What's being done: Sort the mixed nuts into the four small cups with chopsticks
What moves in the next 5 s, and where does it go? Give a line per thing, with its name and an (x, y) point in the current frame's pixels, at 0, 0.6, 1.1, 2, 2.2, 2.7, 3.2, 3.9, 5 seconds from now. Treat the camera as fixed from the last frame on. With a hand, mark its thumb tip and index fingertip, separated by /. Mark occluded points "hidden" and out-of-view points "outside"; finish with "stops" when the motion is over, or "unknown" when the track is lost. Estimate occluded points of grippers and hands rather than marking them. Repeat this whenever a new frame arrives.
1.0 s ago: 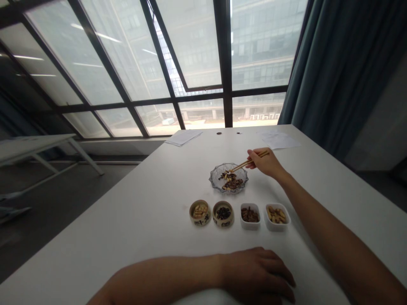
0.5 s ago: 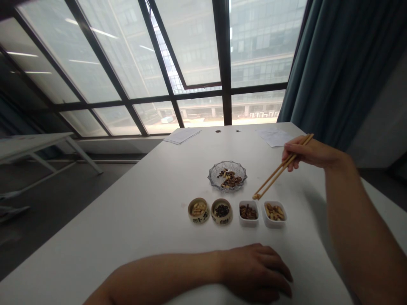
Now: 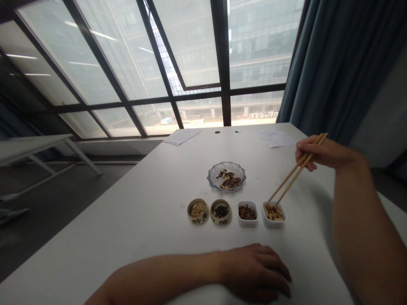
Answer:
pair of wooden chopsticks: (298, 169) (261, 155) (243, 164) (243, 165) (249, 158) (286, 159) (299, 172) (265, 153) (250, 166)
pale yellow nut: hidden hidden hidden (223, 177) (223, 171) (255, 187) hidden hidden hidden
right hand: (298, 147)/(298, 158) (262, 140)/(261, 150) (237, 158)/(241, 165) (239, 153)/(241, 165) (250, 141)/(250, 155) (292, 136)/(290, 149) (301, 148)/(301, 161) (266, 137)/(266, 148) (243, 156)/(250, 165)

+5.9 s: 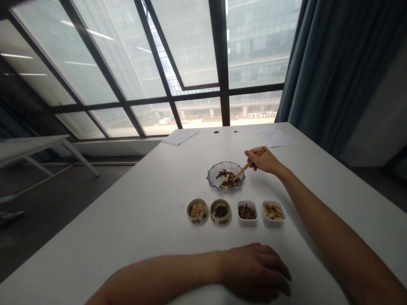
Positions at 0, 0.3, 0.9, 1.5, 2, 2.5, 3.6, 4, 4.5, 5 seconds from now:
pair of wooden chopsticks: (249, 164) (253, 160) (274, 174) (259, 157) (252, 163) (264, 158) (256, 159) (249, 164) stops
brown nut: hidden (233, 178) (254, 211) hidden hidden hidden hidden hidden hidden hidden
right hand: (241, 152)/(249, 163) (247, 145)/(253, 158) (268, 156)/(276, 167) (252, 145)/(259, 155) (244, 153)/(252, 162) (261, 140)/(265, 154) (249, 147)/(256, 157) (244, 154)/(251, 163) (244, 152)/(250, 162) (242, 156)/(250, 164)

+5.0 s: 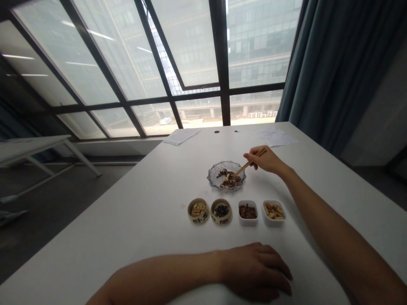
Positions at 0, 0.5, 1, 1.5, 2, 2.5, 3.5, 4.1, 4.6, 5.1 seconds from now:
pair of wooden chopsticks: (250, 164) (251, 162) (249, 164) (253, 160) (269, 170) (259, 156) (251, 163) (269, 159) (269, 159) (251, 160)
brown nut: hidden hidden hidden (234, 176) (248, 206) hidden hidden hidden hidden hidden
brown nut: hidden hidden hidden hidden hidden hidden (233, 177) (240, 187) hidden hidden
right hand: (243, 155)/(251, 163) (245, 150)/(251, 160) (242, 154)/(250, 163) (248, 143)/(252, 157) (265, 147)/(270, 161) (258, 139)/(261, 151) (244, 154)/(250, 163) (272, 138)/(272, 152) (273, 138)/(272, 152) (247, 151)/(252, 159)

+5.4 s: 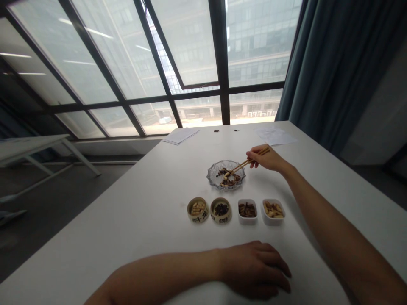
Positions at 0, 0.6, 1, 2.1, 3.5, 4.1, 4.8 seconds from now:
pair of wooden chopsticks: (249, 161) (249, 161) (267, 155) (253, 157) (272, 155) (268, 173) (254, 159)
brown nut: hidden hidden hidden hidden (243, 184) (248, 212) hidden
right hand: (244, 153)/(248, 161) (244, 148)/(248, 161) (267, 136)/(268, 151) (247, 146)/(254, 156) (273, 132)/(274, 147) (264, 151)/(270, 165) (246, 148)/(253, 158)

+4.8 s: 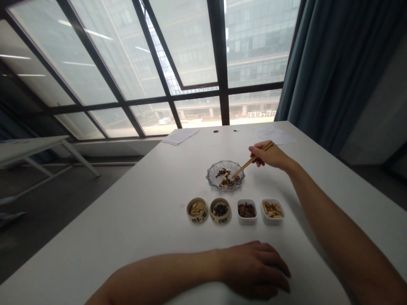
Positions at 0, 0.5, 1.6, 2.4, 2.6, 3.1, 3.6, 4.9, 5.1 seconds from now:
pair of wooden chopsticks: (252, 159) (246, 164) (267, 169) (242, 163) (238, 167) (239, 167) (261, 169) (244, 163) (246, 163)
brown nut: hidden (228, 181) (245, 206) hidden hidden hidden hidden hidden hidden
brown nut: hidden hidden hidden hidden hidden (220, 183) (239, 203) hidden hidden
right hand: (245, 148)/(252, 158) (239, 153)/(245, 164) (263, 150)/(269, 164) (237, 154)/(242, 162) (233, 159)/(237, 167) (233, 155)/(239, 166) (255, 151)/(260, 164) (239, 155)/(243, 162) (240, 150)/(245, 160)

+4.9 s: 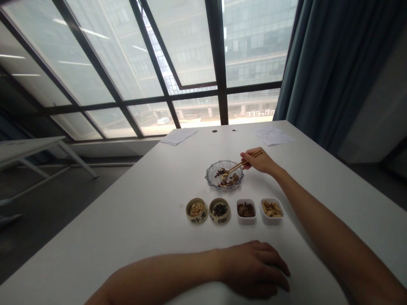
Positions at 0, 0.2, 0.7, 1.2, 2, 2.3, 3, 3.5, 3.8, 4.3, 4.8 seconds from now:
pair of wooden chopsticks: (244, 163) (245, 163) (263, 161) (284, 168) (248, 157) (241, 163) (239, 164) (244, 162) (257, 150) (293, 169) (290, 166)
pale yellow nut: (226, 175) (226, 175) (239, 184) hidden hidden hidden hidden hidden hidden hidden hidden
pale yellow nut: hidden hidden hidden hidden hidden hidden (223, 176) (227, 177) (231, 165) (273, 207) hidden
right hand: (238, 154)/(242, 162) (239, 149)/(244, 160) (263, 143)/(266, 154) (285, 146)/(285, 156) (244, 143)/(246, 154) (234, 153)/(239, 161) (232, 154)/(237, 164) (238, 148)/(242, 161) (254, 131)/(255, 148) (287, 147)/(292, 158) (287, 145)/(291, 156)

